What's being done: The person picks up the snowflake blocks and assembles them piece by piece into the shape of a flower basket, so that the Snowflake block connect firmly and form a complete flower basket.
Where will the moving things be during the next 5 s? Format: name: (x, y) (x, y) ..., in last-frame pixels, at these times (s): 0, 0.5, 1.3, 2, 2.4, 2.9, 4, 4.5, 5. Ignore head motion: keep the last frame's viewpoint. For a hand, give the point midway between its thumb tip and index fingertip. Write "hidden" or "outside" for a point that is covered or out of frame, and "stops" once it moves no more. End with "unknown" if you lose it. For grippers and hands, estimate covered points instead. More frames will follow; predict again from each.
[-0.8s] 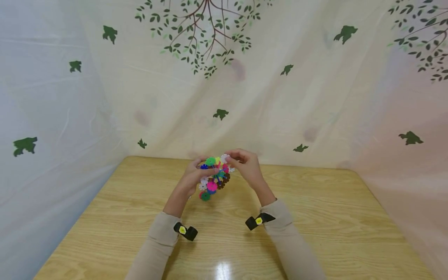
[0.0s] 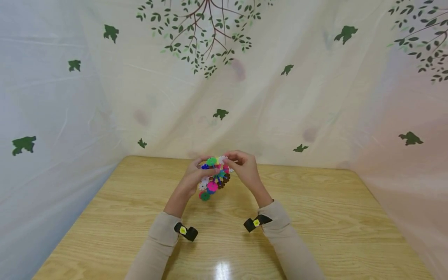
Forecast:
multicolored snowflake block basket: (215, 174) (215, 173) (215, 173) (223, 181) (216, 179) (210, 175) (213, 171) (216, 174) (217, 173)
white snowflake block: (222, 160) (220, 159) (221, 160) (221, 167) (213, 165) (207, 162) (208, 159) (212, 161) (215, 161)
blue snowflake block: hidden hidden hidden hidden hidden (243, 167) (241, 172) (229, 159) (226, 160)
left hand: (217, 164) (217, 163) (218, 163) (224, 172) (219, 174) (210, 165) (214, 162) (217, 163) (219, 163)
right hand: (225, 158) (224, 159) (224, 161) (222, 164) (231, 158) (244, 166) (240, 171) (229, 157) (226, 157)

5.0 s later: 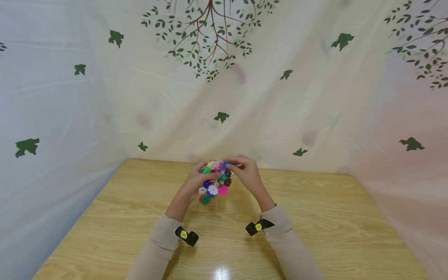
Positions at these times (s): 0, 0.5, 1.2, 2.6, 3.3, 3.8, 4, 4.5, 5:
multicolored snowflake block basket: (217, 178) (219, 179) (217, 177) (207, 174) (208, 175) (211, 174) (212, 175) (214, 177) (215, 179)
white snowflake block: (215, 166) (218, 166) (218, 165) (197, 165) (198, 165) (200, 166) (200, 167) (202, 168) (204, 170)
blue snowflake block: (226, 165) (227, 165) (225, 164) (206, 162) (205, 161) (207, 162) (208, 163) (210, 165) (212, 166)
white snowflake block: (230, 175) (230, 175) (230, 175) (230, 175) (231, 175) (236, 181) (236, 177) (230, 165) (224, 166)
left hand: (219, 168) (222, 170) (221, 167) (203, 165) (206, 163) (209, 165) (208, 166) (211, 167) (215, 170)
right hand: (225, 162) (225, 163) (227, 163) (232, 168) (231, 176) (236, 180) (236, 175) (231, 162) (225, 163)

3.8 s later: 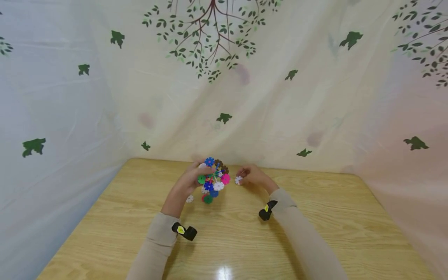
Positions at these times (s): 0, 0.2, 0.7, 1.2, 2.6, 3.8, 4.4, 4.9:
multicolored snowflake block basket: (214, 174) (215, 175) (216, 177) (218, 179) (222, 185) (206, 171) (208, 172) (215, 174)
blue snowflake block: (209, 162) (210, 163) (212, 165) (215, 166) (214, 173) (193, 164) (196, 165) (203, 167)
white snowflake block: (239, 180) (238, 177) (233, 165) (227, 166) (223, 171) (200, 159) (203, 160) (210, 163)
green snowflake block: hidden hidden hidden hidden hidden (225, 177) (230, 182) (236, 175)
left hand: (212, 165) (211, 166) (214, 167) (218, 170) (223, 175) (201, 167) (204, 167) (213, 167)
right hand: (239, 179) (239, 175) (234, 162) (228, 163) (221, 168) (225, 177) (231, 183) (236, 173)

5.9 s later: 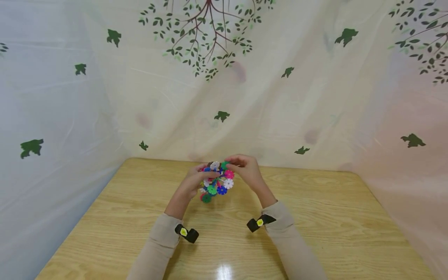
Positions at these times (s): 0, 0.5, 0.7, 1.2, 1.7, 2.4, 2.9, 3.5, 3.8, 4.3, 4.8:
multicolored snowflake block basket: (217, 178) (217, 177) (217, 176) (216, 176) (216, 174) (217, 169) (234, 168) (252, 172) (264, 177) (268, 183) (270, 184)
blue snowflake block: (207, 170) (207, 168) (206, 167) (206, 167) (205, 164) (202, 161) (221, 162) (240, 166) (251, 171) (256, 178) (258, 180)
white snowflake block: (215, 166) (214, 165) (214, 164) (214, 163) (213, 161) (210, 156) (226, 155) (246, 158) (256, 164) (260, 171) (263, 173)
green snowflake block: (224, 166) (222, 164) (222, 164) (220, 164) (220, 163) (220, 156) (236, 155) (254, 158) (266, 164) (269, 171) (271, 173)
left hand: (218, 170) (218, 168) (217, 168) (217, 168) (216, 163) (215, 159) (224, 158) (243, 161) (253, 167) (261, 178) (264, 180)
right hand: (226, 162) (224, 162) (224, 162) (223, 164) (223, 162) (232, 156) (247, 163) (266, 165) (273, 173) (276, 180) (277, 184)

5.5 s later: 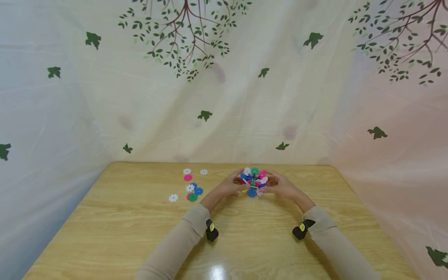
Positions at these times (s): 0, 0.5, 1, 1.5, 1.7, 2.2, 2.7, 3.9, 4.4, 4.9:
white snowflake block: (174, 198) (174, 198) (174, 198) (173, 197) (173, 198) (175, 197) (191, 179) (202, 168) (201, 169) (189, 161)
green snowflake block: (193, 198) (193, 198) (193, 198) (191, 198) (191, 197) (199, 197) (204, 181) (206, 167) (207, 166) (195, 159)
left hand: (248, 177) (220, 175) (178, 191) (174, 198) (174, 199) (175, 198) (192, 178) (204, 166) (203, 166) (192, 161)
right hand: (262, 179) (256, 166) (208, 188) (191, 197) (190, 199) (198, 198) (204, 179) (208, 164) (206, 163) (201, 184)

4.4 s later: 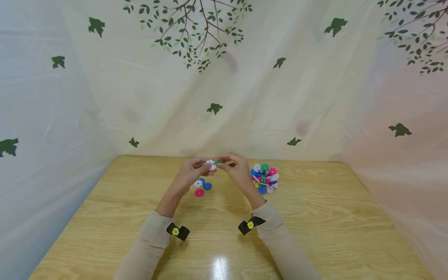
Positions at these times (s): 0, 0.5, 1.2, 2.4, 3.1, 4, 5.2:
white snowflake block: (211, 165) (198, 157) (197, 159) (203, 164) (205, 165) (201, 162) (183, 166)
green snowflake block: (218, 163) (204, 155) (203, 155) (209, 162) (211, 163) (209, 160) (186, 160)
blue snowflake block: (208, 186) (208, 186) (211, 186) (219, 158) (220, 160) (215, 159) (189, 154)
left hand: (213, 163) (201, 157) (201, 158) (207, 163) (210, 164) (210, 160) (190, 153)
right hand: (217, 160) (210, 181) (211, 185) (220, 155) (220, 156) (217, 155) (199, 190)

